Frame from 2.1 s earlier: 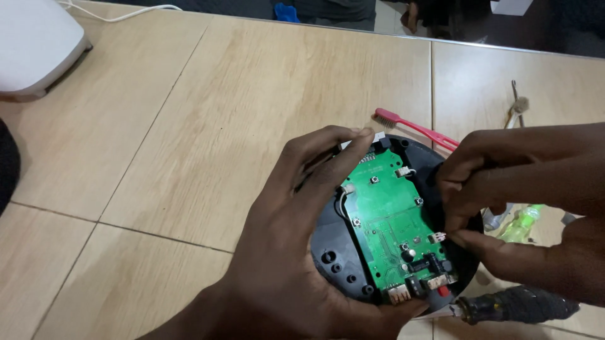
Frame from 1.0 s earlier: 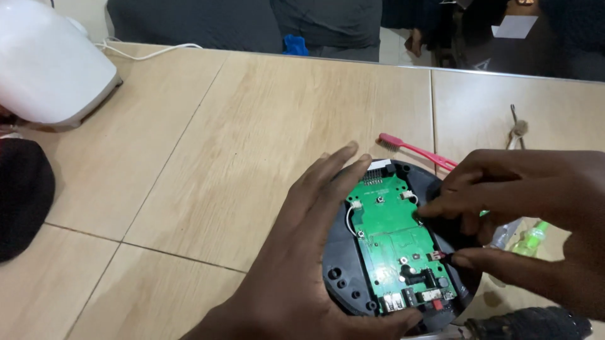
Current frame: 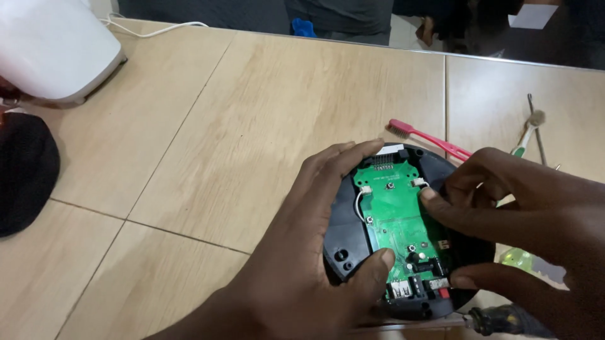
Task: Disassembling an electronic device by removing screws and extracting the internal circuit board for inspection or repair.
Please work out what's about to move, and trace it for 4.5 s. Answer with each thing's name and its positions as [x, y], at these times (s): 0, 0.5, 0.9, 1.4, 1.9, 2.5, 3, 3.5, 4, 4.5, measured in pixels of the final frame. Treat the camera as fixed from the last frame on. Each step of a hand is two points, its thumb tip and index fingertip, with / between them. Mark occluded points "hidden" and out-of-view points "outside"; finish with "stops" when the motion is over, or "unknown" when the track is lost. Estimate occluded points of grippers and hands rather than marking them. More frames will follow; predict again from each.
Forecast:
left hand: [385, 256]/[384, 138] [378, 256]/[372, 146] [379, 244]/[374, 145] [355, 223]/[377, 145] [352, 204]/[352, 155] [349, 200]/[351, 186] [346, 213]/[343, 188] [348, 193]/[352, 184] [349, 194]/[352, 192] [351, 189]/[350, 189]
right hand: [450, 268]/[418, 193] [453, 267]/[420, 189] [457, 268]/[423, 195] [447, 272]/[425, 193] [458, 287]/[431, 171] [470, 291]/[431, 162] [491, 287]/[442, 164] [482, 294]/[438, 167] [460, 290]/[411, 168] [454, 274]/[395, 212]

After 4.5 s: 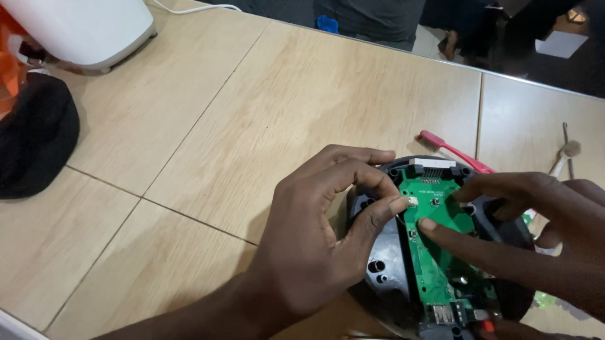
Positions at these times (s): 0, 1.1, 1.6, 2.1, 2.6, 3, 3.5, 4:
round black device housing with green circuit board: [441, 249] [446, 248] [449, 250] [457, 250] [459, 254] [469, 254] [446, 252] [443, 254]
left hand: [404, 200]/[398, 199] [407, 203]/[407, 200] [414, 202]/[411, 198] [459, 284]/[443, 181] outside/[452, 188] outside/[450, 184] [415, 241]/[443, 185] [409, 203]/[434, 190]
right hand: [477, 298]/[426, 227] [479, 315]/[432, 233] [469, 317]/[434, 234] [466, 313]/[434, 244] [468, 212]/[441, 195] [476, 213]/[463, 194] [468, 322]/[434, 229] [482, 324]/[441, 229]

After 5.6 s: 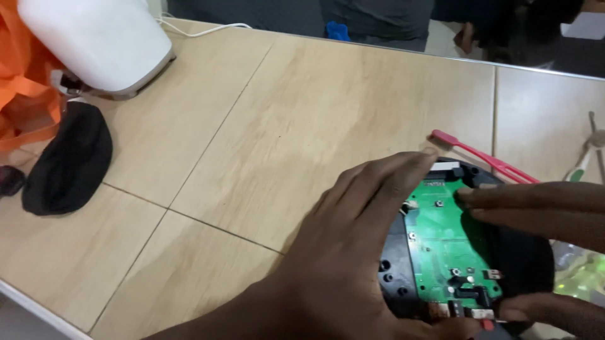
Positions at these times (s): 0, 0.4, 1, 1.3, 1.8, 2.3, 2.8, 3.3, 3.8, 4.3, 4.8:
round black device housing with green circuit board: [458, 247] [451, 252] [453, 253] [450, 258] [448, 259] [451, 258] [452, 262] [454, 263] [449, 260] [429, 265] [429, 265]
left hand: [466, 326]/[433, 151] [473, 334]/[431, 156] [471, 334]/[428, 156] outside/[444, 172] outside/[450, 173] outside/[445, 178] outside/[442, 180] outside/[444, 178] outside/[450, 178] [426, 331]/[431, 276] outside
right hand: outside/[476, 301] [521, 264]/[453, 208] [462, 285]/[447, 276] [462, 280]/[446, 276] [463, 277]/[470, 285] [455, 284]/[461, 269] [446, 296]/[465, 292] [462, 306]/[456, 290] [456, 302]/[453, 291] [592, 239]/[602, 239] outside

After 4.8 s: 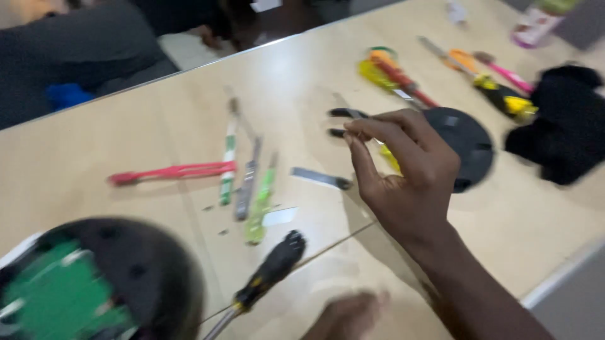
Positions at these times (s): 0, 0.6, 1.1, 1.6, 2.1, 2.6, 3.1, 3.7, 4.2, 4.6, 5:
round black device housing with green circuit board: [90, 288] [90, 288] [90, 288] [90, 288] [90, 288] [90, 288] [90, 288] [109, 295] [99, 296] [112, 288] [120, 284]
round black cover with buttons: [452, 149] [452, 141] [462, 143] [473, 141] [382, 209] [73, 262] [245, 166] [230, 168] [210, 171] [199, 185] [193, 188]
left hand: [365, 297]/[378, 278] [485, 201]/[424, 129] [452, 194]/[420, 133] [447, 215]/[430, 146] [355, 318]/[354, 267] outside outside outside outside outside outside
right hand: [352, 130]/[351, 129] [457, 134]/[503, 123] [491, 130]/[502, 127] [517, 148]/[514, 141] [425, 210]/[443, 204] [242, 187]/[249, 137] [283, 162]/[274, 142] [278, 165]/[265, 153] [264, 157]/[260, 149] [255, 160]/[242, 143] [240, 161]/[222, 144]

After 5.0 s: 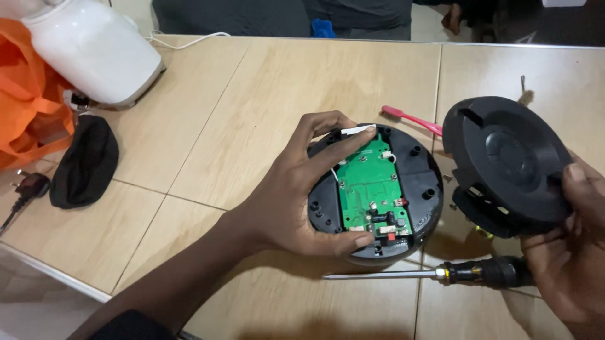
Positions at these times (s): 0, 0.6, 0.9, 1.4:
round black device housing with green circuit board: [374, 195] [353, 202] [348, 226] [370, 227]
round black cover with buttons: [509, 164] [435, 169] [385, 181] [369, 172]
left hand: [365, 242]/[371, 133] [327, 238]/[350, 119] [331, 257]/[327, 109] [341, 240]/[317, 118]
right hand: [563, 167]/[531, 141] [482, 204]/[491, 119] [442, 205]/[453, 115] [413, 244]/[426, 105]

